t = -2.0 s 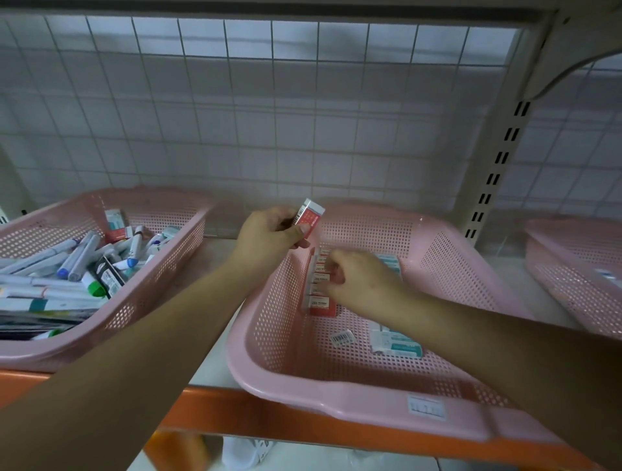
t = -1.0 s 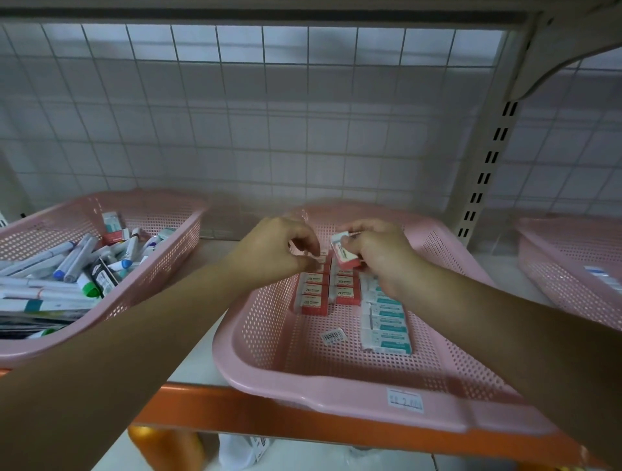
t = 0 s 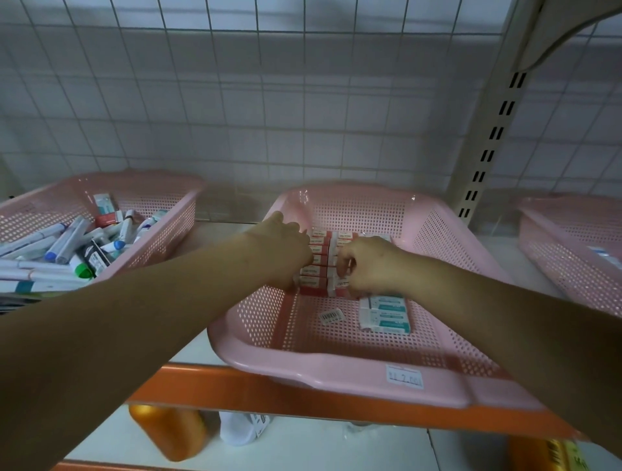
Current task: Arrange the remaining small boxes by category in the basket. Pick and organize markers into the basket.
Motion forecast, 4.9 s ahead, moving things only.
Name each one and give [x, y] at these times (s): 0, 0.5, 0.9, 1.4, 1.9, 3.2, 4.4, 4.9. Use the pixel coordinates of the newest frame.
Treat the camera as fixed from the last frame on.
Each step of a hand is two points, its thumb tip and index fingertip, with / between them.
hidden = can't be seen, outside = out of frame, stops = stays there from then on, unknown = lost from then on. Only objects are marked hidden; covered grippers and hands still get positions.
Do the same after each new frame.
bunch of white markers with blue and brown trim: hidden hidden hidden hidden hidden [17, 186] outside outside
left hand: [303, 285]/[300, 261] [309, 282]/[299, 260] [308, 283]/[304, 254] [324, 258]/[319, 235] [79, 189]/[96, 191] [31, 176]/[41, 185] [6, 171]/[3, 179] outside
right hand: [346, 289]/[333, 275] [346, 286]/[337, 274] [351, 279]/[340, 278] [344, 253]/[335, 247] [165, 180]/[155, 168] [27, 214]/[37, 223] [66, 222]/[76, 237] [62, 223]/[54, 211]

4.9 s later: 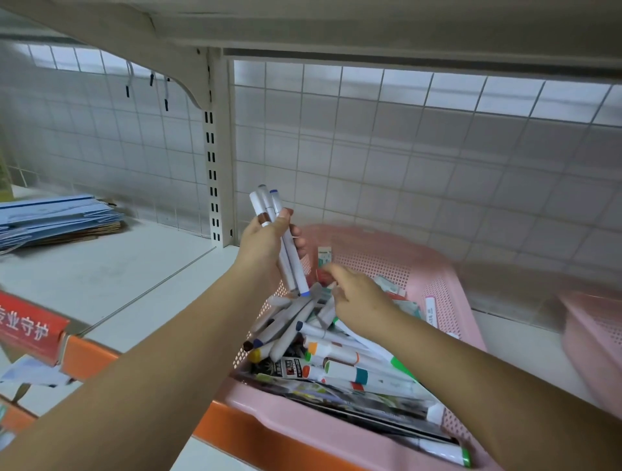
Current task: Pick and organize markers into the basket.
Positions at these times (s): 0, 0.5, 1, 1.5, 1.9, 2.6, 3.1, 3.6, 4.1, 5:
bunch of white markers with blue and brown trim: [282, 241] [281, 244] [291, 244] [323, 267] [325, 261] [476, 259] outside hidden hidden hidden
left hand: [288, 211]/[293, 213] [288, 213]/[293, 216] [304, 215]/[309, 220] [349, 263]/[348, 266] [347, 259]/[351, 245] [494, 241]/[505, 231] outside outside unknown
right hand: [334, 286]/[318, 269] [316, 299]/[306, 297] [324, 302]/[314, 308] [363, 245]/[367, 246] [375, 243]/[375, 228] [563, 291]/[535, 260] outside outside unknown

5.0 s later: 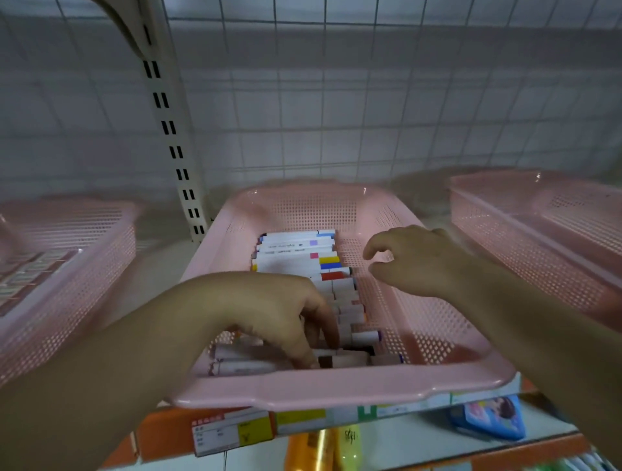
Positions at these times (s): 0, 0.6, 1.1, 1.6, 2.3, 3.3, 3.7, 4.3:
bunch of white markers with blue and brown trim: [292, 357] [308, 358] [304, 352] [325, 344] [300, 337] hidden hidden hidden
left hand: [323, 366]/[345, 342] [323, 370]/[340, 359] [338, 344]/[333, 322] [326, 349]/[350, 301] [250, 245]/[254, 171] outside outside outside
right hand: [367, 256]/[356, 249] [369, 259]/[360, 254] [373, 257]/[363, 255] [376, 254]/[364, 254] [311, 241]/[291, 215] outside outside outside

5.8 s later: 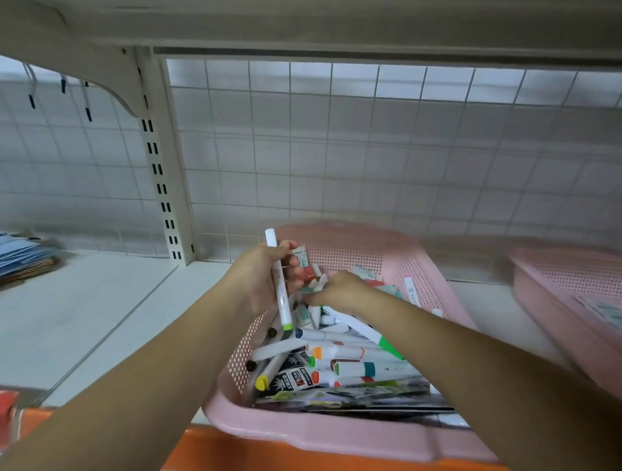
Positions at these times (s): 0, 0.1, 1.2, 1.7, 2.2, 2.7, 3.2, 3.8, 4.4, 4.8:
bunch of white markers with green and pink ends: [279, 280] [279, 277] [284, 279] [279, 275] [282, 268] [282, 277] [284, 270] [294, 269] outside hidden
left hand: [289, 246]/[300, 247] [290, 244]/[301, 243] [304, 252]/[302, 253] [294, 242]/[300, 251] [289, 240]/[295, 239] [298, 245]/[297, 250] [290, 242]/[297, 236] [311, 249]/[311, 233] outside outside
right hand: [295, 301]/[306, 300] [306, 283]/[320, 290] [308, 303]/[315, 281] [333, 227]/[340, 227] [307, 282]/[312, 290] [333, 307]/[351, 303] [317, 271]/[294, 258] [348, 248]/[329, 232] outside outside

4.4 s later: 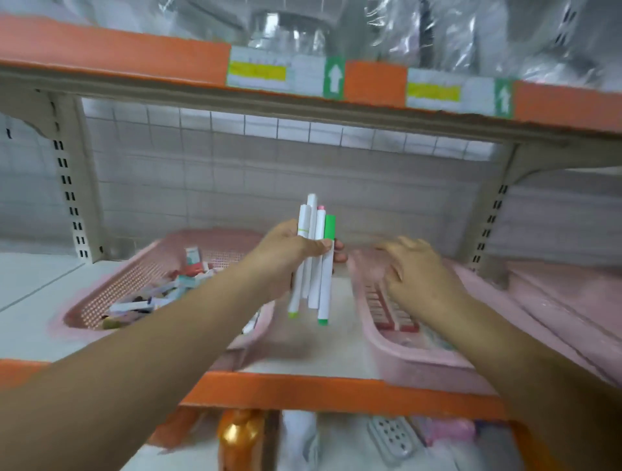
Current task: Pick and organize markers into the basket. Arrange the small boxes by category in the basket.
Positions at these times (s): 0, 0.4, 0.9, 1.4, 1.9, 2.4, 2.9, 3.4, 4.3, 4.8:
bunch of white markers with green and pink ends: [313, 260] [566, 340] outside outside outside outside outside outside hidden hidden
left hand: [329, 245]/[332, 231] [548, 312]/[556, 301] outside outside outside outside [618, 330]/[612, 327] outside [302, 308]/[295, 291] [154, 267]/[159, 258]
right hand: [387, 263]/[372, 242] outside/[587, 314] outside outside outside outside outside outside/[605, 292] [365, 295]/[342, 284] [257, 261]/[244, 258]

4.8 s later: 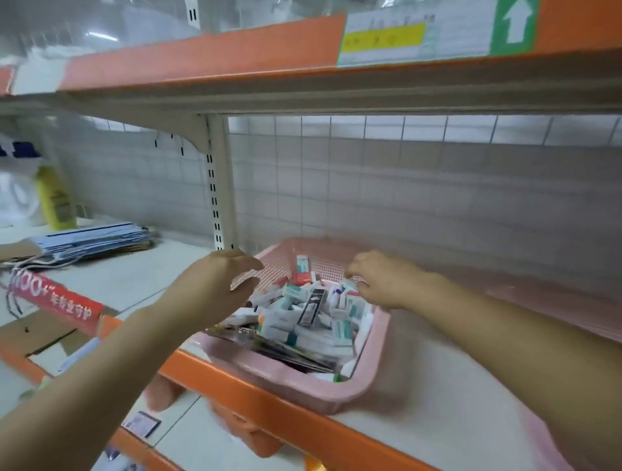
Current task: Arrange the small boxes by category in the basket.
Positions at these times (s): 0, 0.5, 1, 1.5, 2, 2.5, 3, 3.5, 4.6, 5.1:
small red and white box: [302, 279] [302, 279] [302, 277] [297, 269] [294, 238] [362, 228] [525, 293] [532, 332] [536, 340] [547, 346]
small red and white box: hidden hidden hidden [306, 265] [304, 245] [399, 249] [589, 332] [579, 425] [565, 429] [566, 427]
left hand: [255, 277]/[262, 267] [271, 265]/[281, 265] [287, 288]/[299, 265] [292, 268]/[295, 260] [288, 239]/[295, 232] [351, 231]/[368, 215] [510, 295]/[527, 288] [550, 336]/[552, 321] [530, 345]/[537, 326] [548, 352]/[559, 305]
right hand: [361, 281]/[346, 275] [320, 277]/[323, 276] [308, 276]/[313, 273] [312, 271]/[314, 269] [309, 257]/[304, 245] [420, 265]/[401, 240] [601, 350]/[585, 300] [578, 417]/[545, 395] [555, 413]/[558, 417] [563, 329]/[556, 361]

